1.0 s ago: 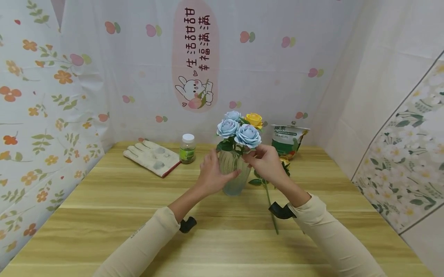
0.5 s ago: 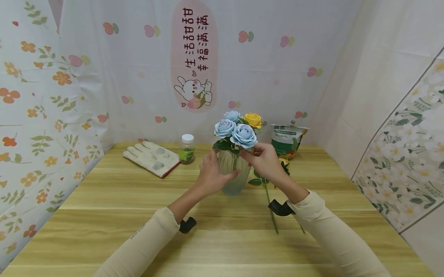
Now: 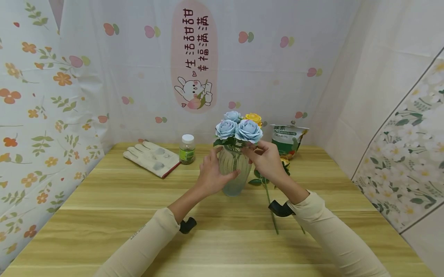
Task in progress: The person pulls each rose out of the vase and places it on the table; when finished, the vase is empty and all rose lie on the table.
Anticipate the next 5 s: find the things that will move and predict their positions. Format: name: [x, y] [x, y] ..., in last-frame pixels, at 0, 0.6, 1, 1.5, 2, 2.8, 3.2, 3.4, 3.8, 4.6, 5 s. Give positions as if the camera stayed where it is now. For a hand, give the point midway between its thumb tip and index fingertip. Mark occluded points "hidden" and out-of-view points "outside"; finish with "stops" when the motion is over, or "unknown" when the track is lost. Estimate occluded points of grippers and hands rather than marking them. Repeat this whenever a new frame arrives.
light blue rose: [248, 132] [262, 122] [273, 117] [280, 116] [302, 108] [345, 87] [332, 104] [334, 110] [341, 121] [326, 124] [322, 128]
right hand: [245, 149] [254, 141] [260, 137] [256, 139] [268, 130] [308, 123] [308, 137] [309, 144] [316, 149] [319, 158] [321, 160]

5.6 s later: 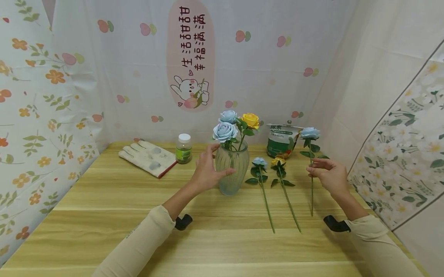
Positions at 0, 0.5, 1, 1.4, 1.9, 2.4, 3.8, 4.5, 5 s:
light blue rose: [310, 134] [299, 143] [295, 151] [295, 156] [295, 161] stops
right hand: [313, 164] [307, 171] [306, 177] [305, 180] [306, 184] [307, 186] [312, 183] [295, 179] [278, 168]

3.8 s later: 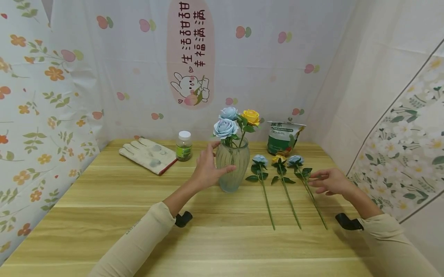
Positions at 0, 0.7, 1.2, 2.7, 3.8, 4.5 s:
yellow rose: [250, 118] [250, 118] [250, 118] [250, 117] [263, 112] [270, 109]
right hand: [313, 181] [295, 176] [279, 166] [247, 136] [253, 130] [258, 125]

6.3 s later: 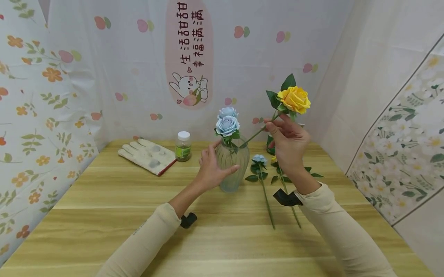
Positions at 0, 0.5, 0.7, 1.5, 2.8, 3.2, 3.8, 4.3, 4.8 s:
yellow rose: [294, 100] [303, 98] [310, 101] [379, 104] [372, 115] [353, 122] [333, 137] [325, 141] [316, 146]
right hand: [276, 118] [281, 117] [287, 117] [336, 117] [357, 139] [351, 145] [337, 156] [332, 159] [325, 161]

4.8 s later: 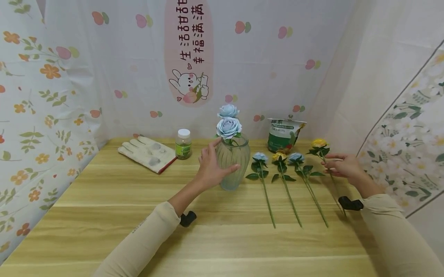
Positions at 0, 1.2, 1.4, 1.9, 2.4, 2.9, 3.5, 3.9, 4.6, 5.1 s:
yellow rose: [319, 144] [315, 155] [316, 154] [314, 153] stops
light blue rose: [229, 128] [228, 127] [223, 126] [210, 124] [194, 124] [194, 124] [194, 124] [194, 124] [192, 126] [205, 123]
ribbed glass vase: [232, 163] [232, 162] [228, 160] [217, 157] [203, 157] stops
left hand: [233, 151] [231, 148] [228, 147] [216, 146] [201, 146] stops
right hand: [328, 159] [324, 167] [323, 167] [324, 168] [325, 167] [299, 145] [247, 140] [211, 145] [202, 146] [208, 138]

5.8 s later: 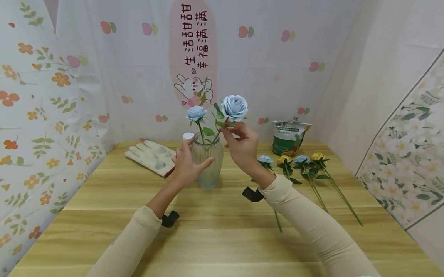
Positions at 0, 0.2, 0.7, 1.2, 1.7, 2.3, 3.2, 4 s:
light blue rose: [234, 108] [248, 105] [289, 87] [290, 88] [270, 107] [258, 135] [250, 147] [249, 155]
right hand: [225, 128] [230, 124] [261, 108] [272, 114] [264, 134] [255, 156] [252, 167] [252, 171]

